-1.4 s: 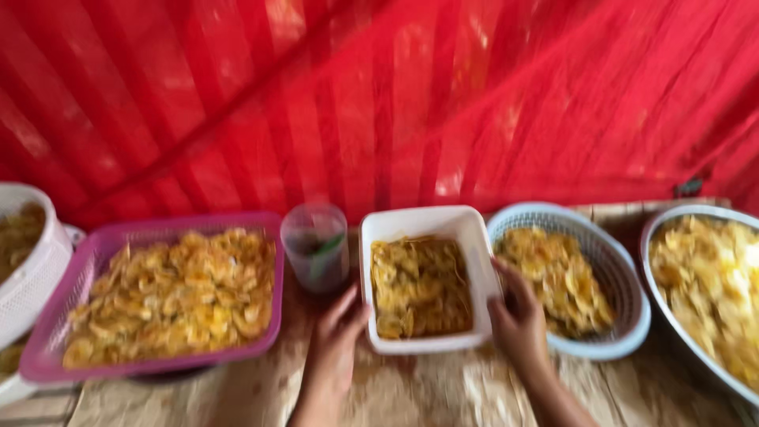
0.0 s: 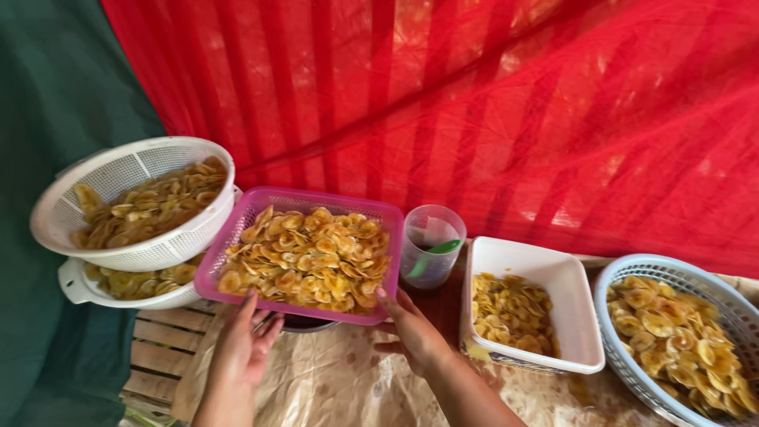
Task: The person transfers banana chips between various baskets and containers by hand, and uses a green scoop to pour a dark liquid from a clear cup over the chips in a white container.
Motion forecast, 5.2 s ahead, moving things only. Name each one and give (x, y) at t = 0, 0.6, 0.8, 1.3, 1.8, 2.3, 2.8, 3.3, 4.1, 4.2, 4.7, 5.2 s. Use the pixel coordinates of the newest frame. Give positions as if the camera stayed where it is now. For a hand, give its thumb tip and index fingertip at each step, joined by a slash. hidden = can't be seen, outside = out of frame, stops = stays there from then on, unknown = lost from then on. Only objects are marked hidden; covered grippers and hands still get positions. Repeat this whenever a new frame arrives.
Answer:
pink rectangular basket: (305, 256) (310, 253) (315, 245) (211, 92) (147, 124) (130, 118) (108, 110) (76, 91) (17, 73) (3, 76) outside (5, 113)
left hand: (249, 293)/(253, 288) (210, 313)/(223, 314) (87, 300)/(85, 297) (111, 247)/(55, 235) (83, 239)/(37, 229) (101, 259)/(49, 244) (83, 258)/(49, 248) (95, 257)/(51, 250) (210, 205)/(127, 166) (205, 205)/(105, 169) (190, 205)/(97, 175) (181, 202)/(147, 173)
right hand: (383, 290)/(389, 286) (386, 291)/(377, 272) (423, 261)/(405, 260) (298, 82)/(305, 75) (165, 67)/(174, 36) (169, 71)/(160, 22) (172, 66)/(158, 33) (149, 91)/(125, 26) (138, 136)/(82, 54) (140, 144)/(80, 62) (140, 169)/(59, 112) (183, 168)/(118, 106)

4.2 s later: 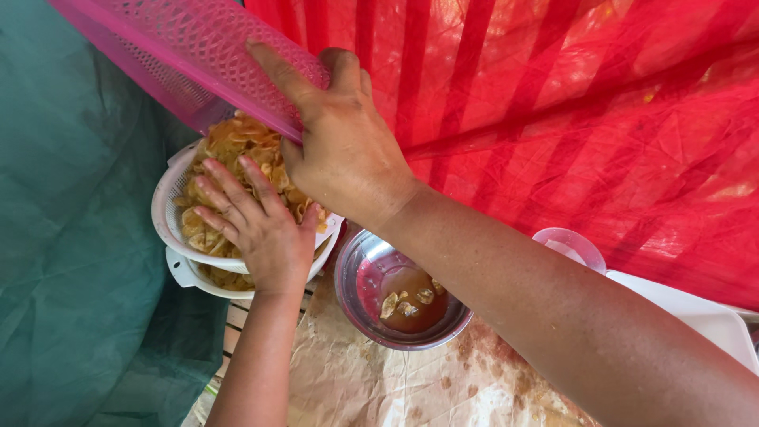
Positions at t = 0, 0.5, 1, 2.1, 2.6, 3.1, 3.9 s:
pink rectangular basket: (196, 53) (178, 114) (214, 100) (369, 132) (276, 107) (358, 132) (287, 183)
small steel bowl: (401, 288) (401, 288) (401, 288) (401, 288) (401, 288) (401, 288) (401, 336)
left hand: (322, 205)/(241, 158) (305, 202)/(226, 161) (304, 201)/(274, 165) (263, 190)/(249, 165) (223, 173)/(214, 159) (278, 208)/(267, 184) (196, 251)/(198, 224)
right hand: (295, 140)/(261, 41) (297, 172)/(245, 102) (344, 177)/(312, 101) (454, 257)/(483, 180) (380, 204)/(386, 129) (479, 211)/(471, 179) (465, 377)/(457, 367)

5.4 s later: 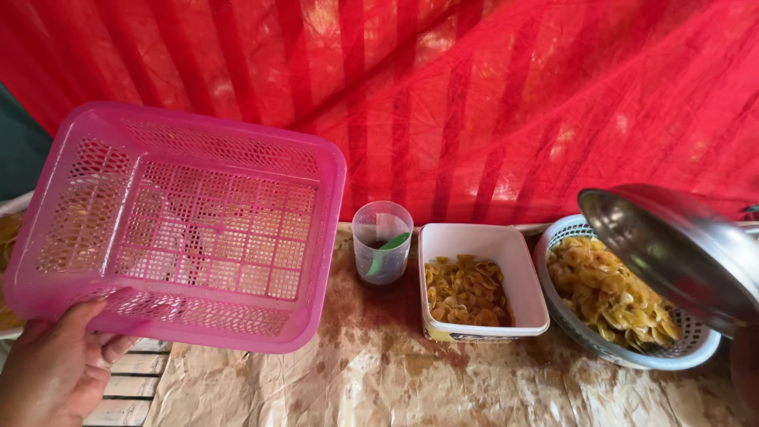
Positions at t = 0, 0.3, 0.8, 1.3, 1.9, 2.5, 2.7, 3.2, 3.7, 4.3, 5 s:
pink rectangular basket: (184, 228) (198, 229) (194, 223) (142, 254) (263, 308) (248, 318) (255, 310) (243, 325) (250, 302) (256, 285) (255, 284)
small steel bowl: (676, 259) (695, 268) (630, 224) (317, 336) (270, 318) stops
light blue round colander: (623, 297) (623, 297) (623, 297) (623, 297) (623, 297) (623, 297) (623, 297) (623, 297) (623, 297) (623, 297) (642, 298)
left hand: (96, 297)/(98, 276) (107, 295)/(104, 264) (94, 296)/(95, 275) (46, 356)/(39, 332) (204, 376)/(210, 362) (192, 391)/(188, 370) (194, 384)/(188, 363) (187, 395)/(192, 378) (190, 371)/(185, 358) (198, 346)/(196, 345) (199, 339)/(208, 332)
right hand: (706, 337)/(700, 329) (709, 333)/(704, 325) (653, 321)/(647, 307) (380, 356)/(381, 330) (444, 386)/(427, 379) (688, 356)/(676, 358) (666, 351)/(667, 356) (600, 319)/(624, 288) (415, 256)/(405, 248) (681, 315)/(697, 308) (720, 327)/(720, 325)

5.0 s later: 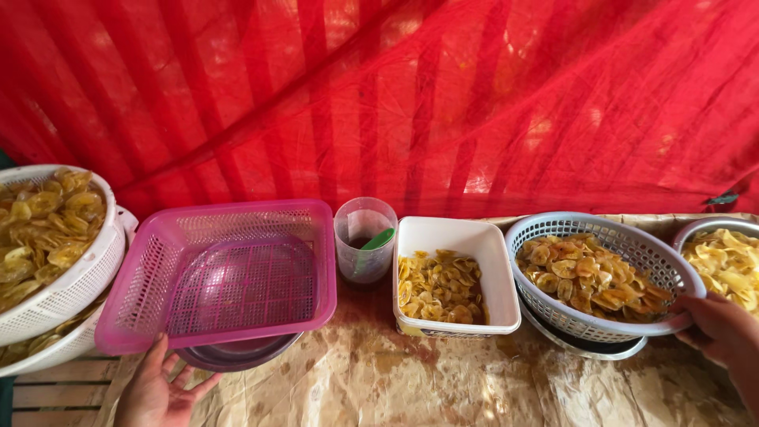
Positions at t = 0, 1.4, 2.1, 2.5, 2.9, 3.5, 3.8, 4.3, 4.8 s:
pink rectangular basket: (223, 275) (223, 275) (223, 275) (223, 275) (223, 275) (208, 275) (207, 276) (210, 277) (206, 283)
light blue round colander: (605, 275) (650, 251) (643, 272) (646, 259) (646, 235) (285, 174) (204, 196) (163, 180) (191, 188)
left hand: (164, 334)/(174, 326) (170, 358)/(142, 360) (167, 358)/(138, 361) (163, 363)/(134, 365) (165, 352)/(133, 349) (178, 327)/(138, 316) (163, 322)/(127, 309) (170, 334)/(133, 318) (168, 339)/(132, 321)
right hand: (673, 299)/(674, 298) (698, 278)/(698, 270) (689, 291)/(688, 282) (700, 288)/(698, 278) (698, 239)/(697, 223) (383, 141)/(387, 102) (289, 197)/(279, 148) (273, 219)/(257, 207) (306, 221)/(294, 210)

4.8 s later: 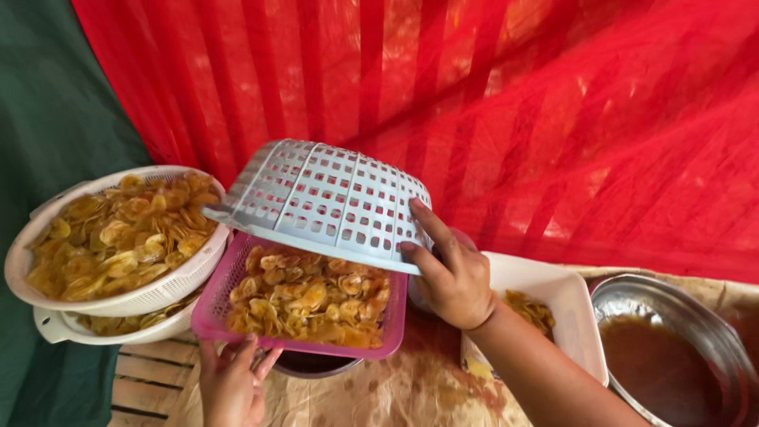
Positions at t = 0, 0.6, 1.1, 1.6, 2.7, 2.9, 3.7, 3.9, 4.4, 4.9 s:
pink rectangular basket: (302, 291) (325, 305) stops
light blue round colander: (326, 205) (458, 202) (523, 290) (336, 212) (269, 234) (276, 236) (279, 236) (281, 237) (283, 239) (286, 241)
wide steel bowl: (670, 356) (670, 356) (670, 356) (650, 365) (583, 261) (570, 252) (567, 230) (564, 233) (565, 228) (564, 224)
left hand: (253, 337)/(225, 314) (298, 343)/(271, 317) (452, 342)/(439, 315) (294, 290)/(292, 264) (232, 309)/(227, 281) (237, 307)/(233, 281) (241, 307)/(236, 279) (242, 310)/(236, 279) (244, 313)/(237, 282) (248, 314)/(241, 284)
right hand: (410, 247)/(406, 237) (539, 264)/(554, 239) (689, 399)/(666, 366) outside/(706, 426) (696, 271)/(681, 269) (675, 252)/(659, 249) (664, 218)/(648, 215) (656, 217)/(640, 214) (658, 209)/(645, 208) (651, 196)/(637, 199)

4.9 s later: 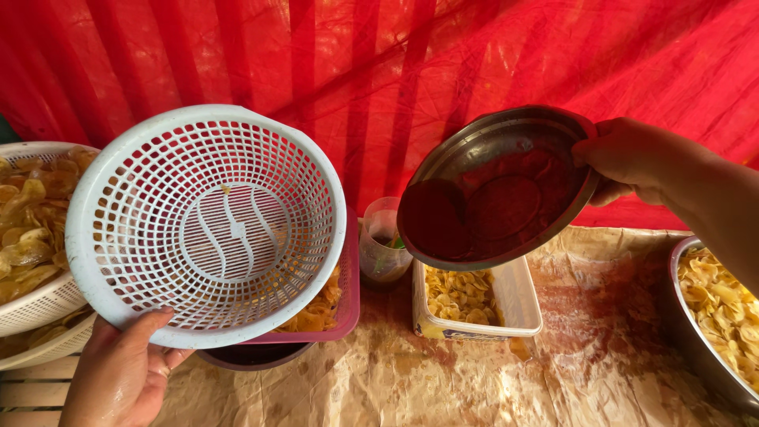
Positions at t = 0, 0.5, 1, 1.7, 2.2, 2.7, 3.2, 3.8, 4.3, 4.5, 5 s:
light blue round colander: (206, 225) (209, 221) (205, 223) (212, 222) (214, 228) (211, 227) (274, 204) (570, 204) (618, 299) (609, 321) (609, 321)
wide steel bowl: (498, 187) (484, 186) (473, 176) (453, 163) (440, 161) (460, 167) (593, 265) (605, 331) (623, 386) (623, 386) hidden
left hand: (166, 313)/(154, 280) (167, 310)/(154, 277) (164, 312)/(148, 277) (171, 309)/(147, 272) (175, 313)/(145, 273) (166, 317)/(136, 274) (216, 298)/(203, 252) (504, 276)/(486, 247) (593, 335)/(560, 308) (577, 359)/(541, 333) (416, 324)/(414, 318)
right hand: (573, 155)/(561, 159) (553, 153)/(544, 160) (538, 131)/(530, 142) (495, 104)/(489, 113) (470, 102)/(467, 111) (493, 123)/(490, 133) (655, 303)/(645, 280) (625, 374)/(627, 363) (626, 409)/(617, 394) (585, 405)/(573, 389) (520, 335)/(515, 323)

